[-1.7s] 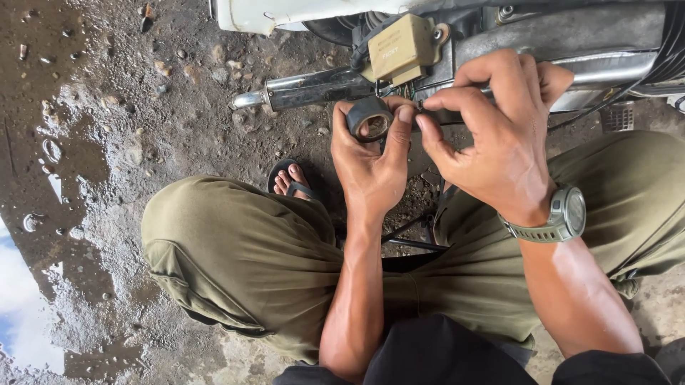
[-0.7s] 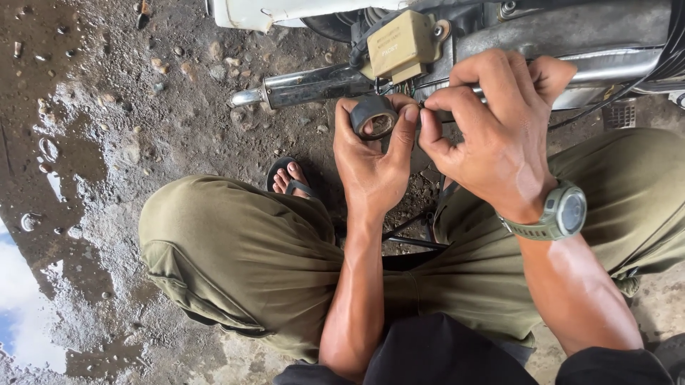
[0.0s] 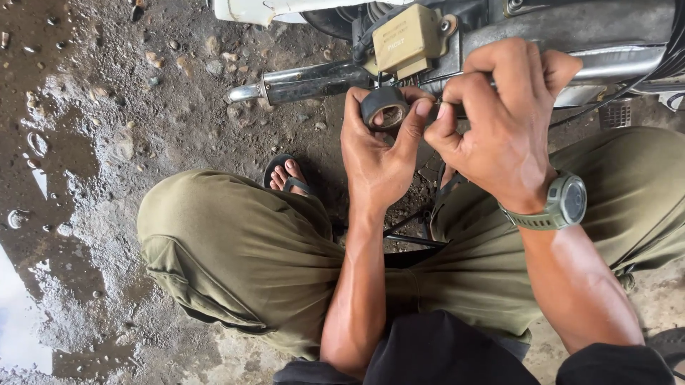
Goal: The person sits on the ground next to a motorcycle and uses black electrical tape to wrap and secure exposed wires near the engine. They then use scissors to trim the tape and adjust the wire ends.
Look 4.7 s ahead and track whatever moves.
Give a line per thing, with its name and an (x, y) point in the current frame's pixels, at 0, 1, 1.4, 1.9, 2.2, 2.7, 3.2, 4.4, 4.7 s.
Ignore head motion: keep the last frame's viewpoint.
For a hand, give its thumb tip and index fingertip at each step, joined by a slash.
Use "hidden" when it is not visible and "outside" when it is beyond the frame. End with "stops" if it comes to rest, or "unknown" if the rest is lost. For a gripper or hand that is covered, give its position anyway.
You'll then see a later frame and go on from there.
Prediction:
black electrical tape roll: (384, 109) (388, 108) (385, 107) (381, 108) (380, 109) (388, 114) (389, 117) stops
black cable with colored wire ends: (567, 118) (575, 115) (587, 110) (580, 112) (580, 113) (569, 118) (555, 123) stops
left hand: (423, 103)/(392, 113) (425, 104)/(397, 112) (422, 104)/(402, 103) (419, 101)/(395, 109) (419, 105)/(394, 105) (429, 110)/(399, 111) (429, 114)/(398, 118) (432, 115)/(407, 113) (433, 115)/(401, 116)
right hand: (456, 103)/(457, 106) (456, 106)/(457, 101) (461, 103)/(455, 88) (448, 86)/(448, 108) (462, 92)/(451, 108) (461, 92)/(456, 104) (438, 124)/(453, 115) (441, 111)/(453, 115) (445, 118)/(454, 115)

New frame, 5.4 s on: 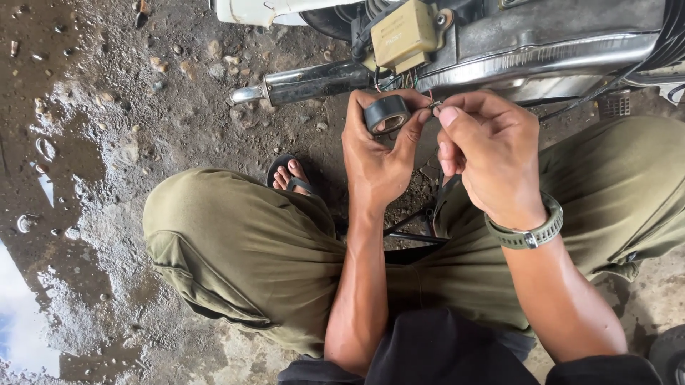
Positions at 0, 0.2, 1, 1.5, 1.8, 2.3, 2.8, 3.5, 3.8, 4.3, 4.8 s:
black cable with colored wire ends: (551, 115) (548, 116) (541, 119) (534, 120) (526, 123) stops
right hand: (445, 112)/(441, 115) (438, 112)/(435, 119) (439, 125)/(438, 114) (439, 114)/(440, 109) (441, 115)/(437, 117) (450, 116)/(436, 117) (437, 122)/(438, 116) (441, 117)/(430, 122) (434, 121)/(440, 119) (446, 121)/(435, 123) (442, 118)/(447, 119)

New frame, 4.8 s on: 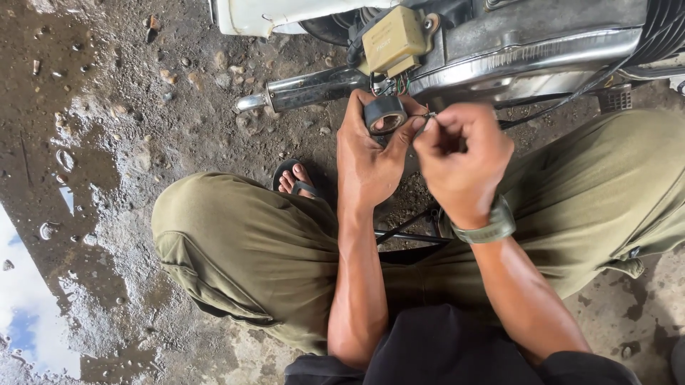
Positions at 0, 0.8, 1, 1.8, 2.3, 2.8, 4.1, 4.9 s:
black electrical tape roll: (384, 114) (384, 115) (387, 117) (381, 118) (379, 126) (388, 125) (358, 163) (279, 182)
black cable with colored wire ends: (520, 121) (527, 120) (540, 117) (574, 100) (521, 135) (521, 135) (521, 134) (492, 134)
short red wire: (424, 115) (424, 114) (420, 113) (417, 116) (406, 103) (407, 96) (418, 108) (418, 108)
left hand: (422, 115)/(399, 112) (417, 114)/(395, 113) (424, 117)/(396, 115) (411, 121)/(389, 117) (415, 125)/(392, 127) (416, 127)/(401, 114) (382, 148)/(375, 153) (262, 177)/(283, 164)
right hand: (439, 119)/(442, 119) (436, 120)/(446, 117) (436, 104)/(430, 103) (465, 105)/(468, 106) (438, 158)/(441, 156) (563, 138)/(526, 137) (486, 160)/(484, 158) (474, 150)/(481, 143)

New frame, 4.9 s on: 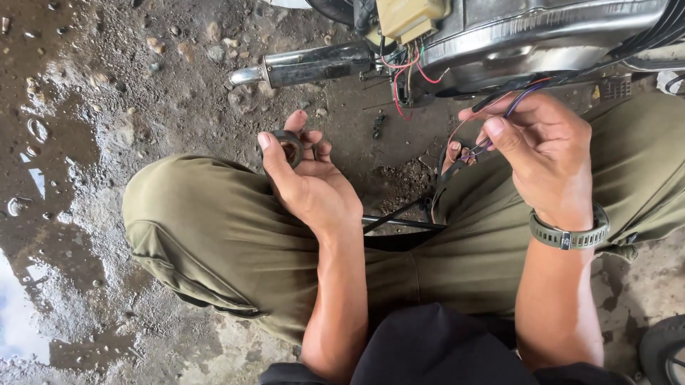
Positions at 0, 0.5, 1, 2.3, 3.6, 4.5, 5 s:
black electrical tape roll: (281, 150) (322, 136) (335, 104) (340, 121) (418, 138) (428, 127) (554, 131)
black cable with colored wire ends: (512, 102) (510, 103) (508, 98) (532, 89) (611, 106) (616, 89) outside
left hand: (264, 142)/(286, 131) (332, 114)/(326, 116) (350, 82)/(343, 79) (355, 98)/(356, 96) (448, 124)/(421, 140) (476, 121)/(438, 128) (553, 147)/(541, 151)
right hand: (487, 123)/(494, 116) (487, 121)/(497, 111) (483, 116)/(492, 105) (497, 100)/(509, 101) (506, 101)/(677, 84) (473, 120)/(474, 122) (568, 132)/(577, 120)

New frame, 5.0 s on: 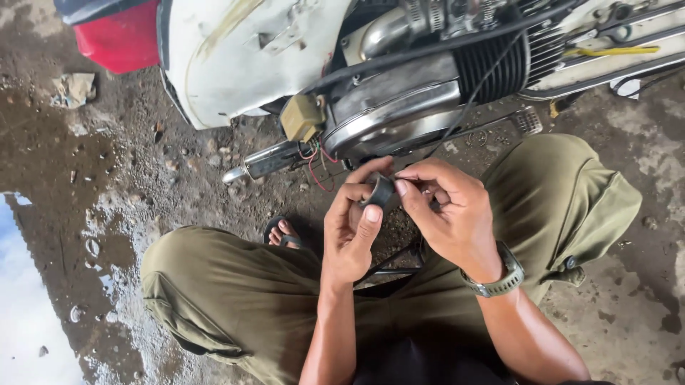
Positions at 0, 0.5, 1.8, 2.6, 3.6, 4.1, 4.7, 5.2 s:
black electrical tape roll: (379, 192) (546, 142) hidden hidden hidden hidden hidden hidden
black-handled scissors: hidden hidden outside (645, 136) (443, 201) (435, 192) stops
black cable with colored wire ends: (433, 150) hidden (482, 121) (423, 170) (450, 148) (432, 139) stops
left hand: (375, 205)/(381, 207) (566, 165)/(539, 161) (608, 147)/(608, 142) (432, 194)/(425, 188) (419, 180)/(416, 170) (421, 175)/(419, 164) (415, 177)/(418, 165) (411, 172)/(413, 166)
right hand: (404, 187)/(404, 179) (630, 113)/(618, 105) outside (662, 155)/(647, 111) (431, 243)/(437, 177) (428, 228)/(437, 178) (431, 230)/(435, 181) (424, 235)/(427, 183)

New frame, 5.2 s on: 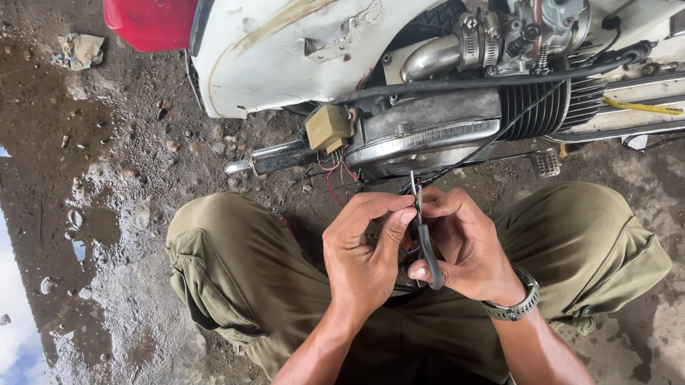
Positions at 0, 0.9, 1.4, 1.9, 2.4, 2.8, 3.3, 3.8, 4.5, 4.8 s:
right hand: (410, 272)/(422, 218) (411, 266)/(421, 220) (407, 263)/(418, 225) (411, 264)/(421, 226) (411, 269)/(420, 229) stops

